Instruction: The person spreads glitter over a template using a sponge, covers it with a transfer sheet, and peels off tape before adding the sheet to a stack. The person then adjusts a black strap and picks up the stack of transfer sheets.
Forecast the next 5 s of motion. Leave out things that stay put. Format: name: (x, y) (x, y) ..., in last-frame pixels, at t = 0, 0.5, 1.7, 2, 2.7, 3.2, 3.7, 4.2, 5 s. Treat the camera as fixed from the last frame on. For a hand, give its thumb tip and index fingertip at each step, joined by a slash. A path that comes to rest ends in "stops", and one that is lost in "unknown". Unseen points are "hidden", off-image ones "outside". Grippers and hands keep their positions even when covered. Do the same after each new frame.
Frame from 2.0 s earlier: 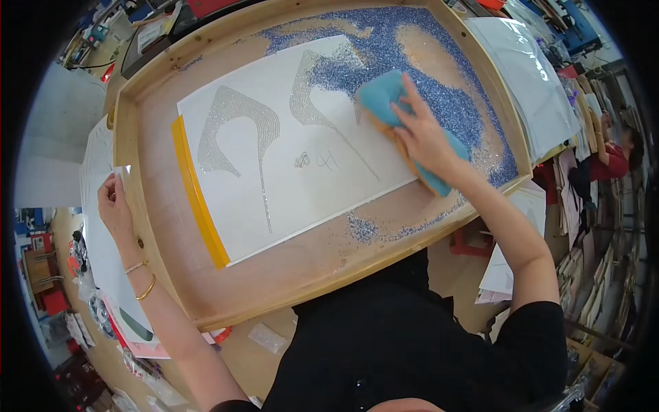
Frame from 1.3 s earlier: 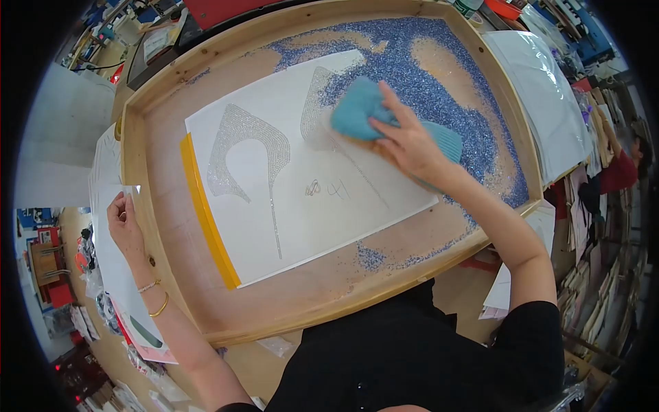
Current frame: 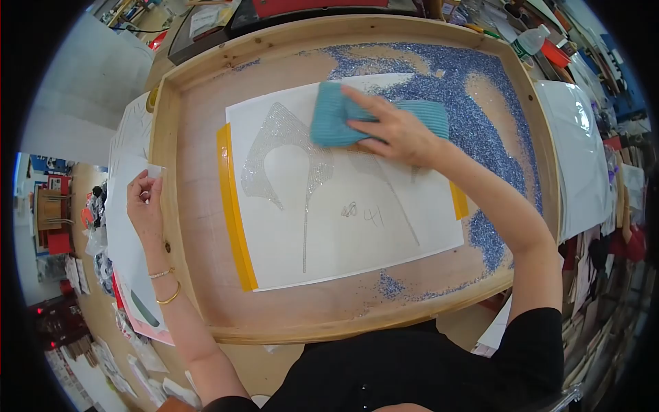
blue cloth-covered sponge: (377, 119) (412, 101) (414, 82) (448, 110) (427, 128) (435, 93) (433, 89) (415, 86) (463, 91)
right hand: (365, 141)/(354, 128) (393, 94)/(390, 82) (390, 80)/(393, 66) (429, 104)/(429, 91) (411, 144)/(408, 124) (415, 95)/(413, 80) (407, 84)/(408, 72) (391, 89)/(391, 73) (438, 79)/(447, 72)

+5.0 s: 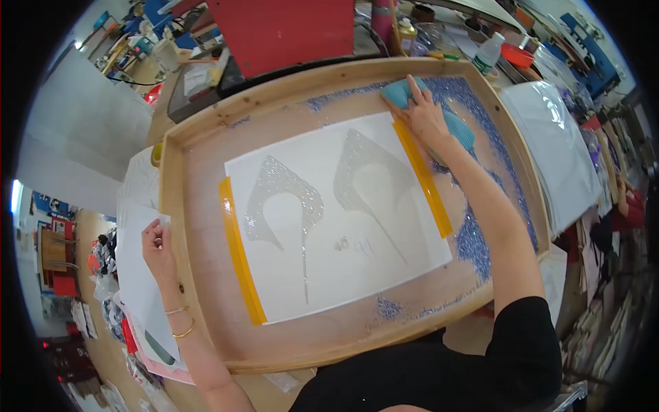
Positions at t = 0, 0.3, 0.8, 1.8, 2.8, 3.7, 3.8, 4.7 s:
blue cloth-covered sponge: (430, 119) (440, 150) (460, 213) (493, 203) stops
clear transfer sheet with white backing: (138, 278) (138, 277) (141, 277) (189, 309) (184, 317) (171, 343) (166, 343) (133, 295)
left hand: (166, 229)/(166, 231) (165, 228)/(165, 229) (165, 226)/(165, 226) (229, 325)/(227, 325) (175, 329)/(149, 299) (143, 376)/(98, 307) (129, 358)/(81, 305) (73, 275)/(75, 266)
right hand: (406, 114)/(413, 105) (417, 143)/(423, 131) (443, 203)/(454, 185) (246, 339)/(248, 322) (231, 211)/(217, 241) (248, 224)/(254, 233) (230, 217)/(236, 222) (291, 59)/(317, 18)

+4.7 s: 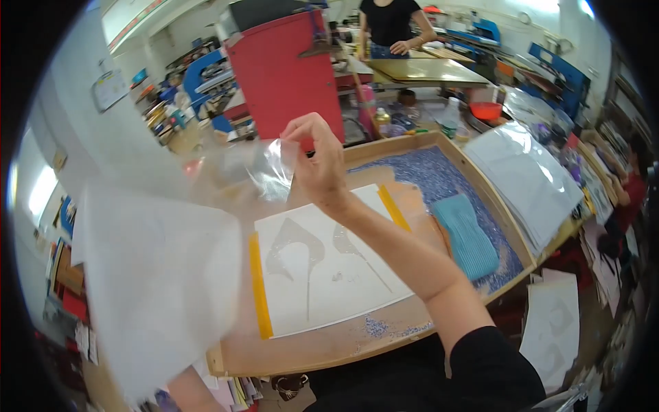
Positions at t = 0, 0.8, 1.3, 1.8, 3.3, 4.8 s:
clear transfer sheet with white backing: (191, 252) (235, 202) (247, 240) (265, 273) (281, 287) (272, 273)
left hand: (130, 250)/(132, 247) (111, 245)/(116, 248) (101, 240)/(101, 239) unknown
right hand: (286, 145)/(289, 135) (421, 97)/(431, 92) (410, 147)/(412, 105) (406, 241)/(405, 187) (396, 254)/(382, 213) (392, 230)/(387, 220)

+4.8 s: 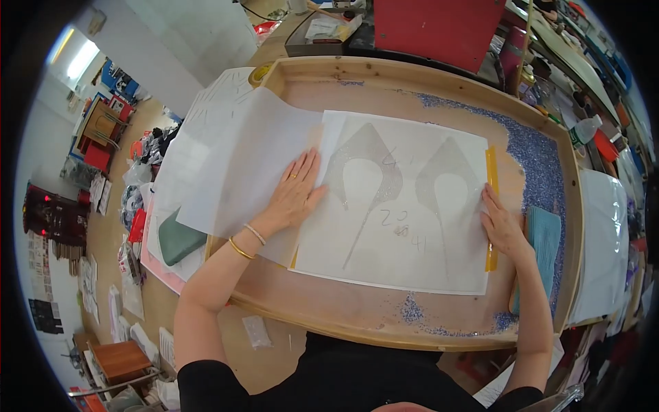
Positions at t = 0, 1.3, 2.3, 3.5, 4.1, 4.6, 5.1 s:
clear transfer sheet with white backing: (324, 191) (359, 198) (320, 194) (336, 182) (406, 203) (339, 113) (387, 179)
left hand: (324, 187)/(313, 154) (362, 265)/(366, 217) (315, 169)/(320, 150) (329, 172)/(337, 138) (482, 160)/(481, 130) unknown
right hand: (487, 213)/(486, 195) (442, 295)/(446, 256) (299, 257)/(303, 215) (451, 207)/(454, 179) (458, 192)/(464, 169) (470, 160)/(487, 147) (503, 181)/(511, 142)

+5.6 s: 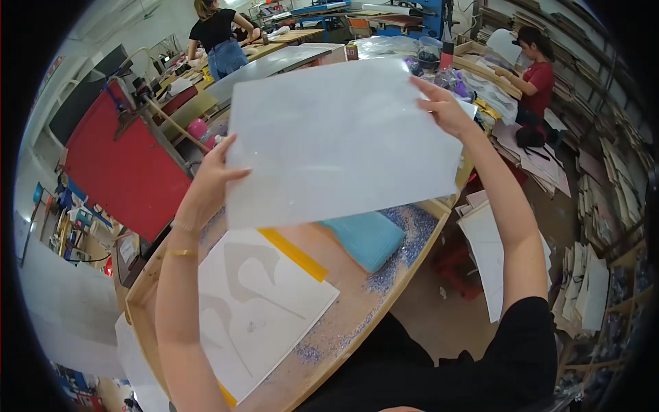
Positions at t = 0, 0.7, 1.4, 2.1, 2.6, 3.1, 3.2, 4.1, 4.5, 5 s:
clear transfer sheet with white backing: (342, 142) (397, 112) (406, 129) (404, 130) (380, 128) stops
yellow tape strip: (227, 396) (227, 396) (227, 396) (227, 396) (227, 396) (227, 396) (227, 396) (202, 365) (202, 364) (185, 371)
left hand: (249, 167)/(243, 136) (337, 114)/(329, 97) (397, 154)/(380, 114) (404, 152)/(397, 110) (199, 270)/(193, 264) (187, 358)/(184, 353) (180, 342)/(175, 335) (181, 322)/(169, 317) (173, 315)/(170, 318) (158, 328)/(155, 328)
right hand: (418, 103)/(411, 80) (464, 102)/(465, 89) (467, 125)/(473, 112) (456, 117)/(473, 118) (449, 168)/(447, 149) (339, 223)/(326, 218) (302, 256)/(291, 252) (173, 295)/(179, 287) (171, 299)/(178, 291) (181, 318)/(172, 308)

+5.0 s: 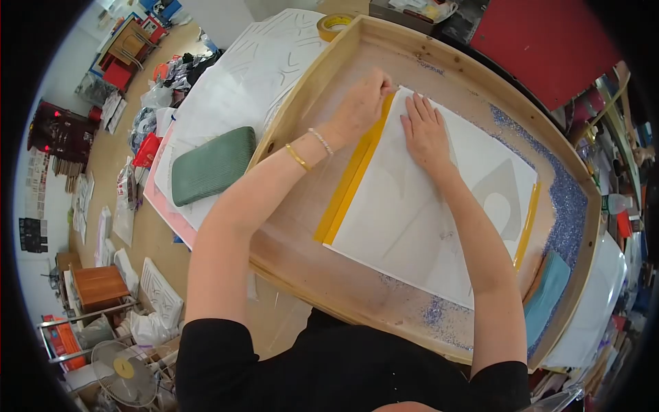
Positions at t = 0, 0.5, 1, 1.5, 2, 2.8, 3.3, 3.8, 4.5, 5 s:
yellow tape strip: (353, 170) (272, 220) (151, 302) (220, 356) (273, 290) (284, 311) hidden hidden hidden hidden
yellow tape strip: (527, 227) (527, 227) (527, 227) (527, 227) (527, 227) (520, 236) (519, 232) (520, 230) (508, 229) (502, 236)
left hand: (387, 93)/(385, 89) (176, 169)/(104, 165) (78, 344)/(74, 339) (225, 309)/(225, 305) (240, 220)/(230, 211) (248, 276)/(244, 272) (394, 320)/(411, 308) (456, 291)/(483, 276) (500, 250)/(511, 243) (531, 196)/(535, 180)
right hand: (406, 117)/(412, 98) (358, 160)/(377, 130) (361, 166)/(371, 136) (509, 199)/(506, 180) (536, 284)/(535, 268) (507, 310)/(508, 303) (509, 302)/(511, 301) (518, 296)/(520, 294) (547, 202)/(547, 198) (543, 187)/(544, 184)

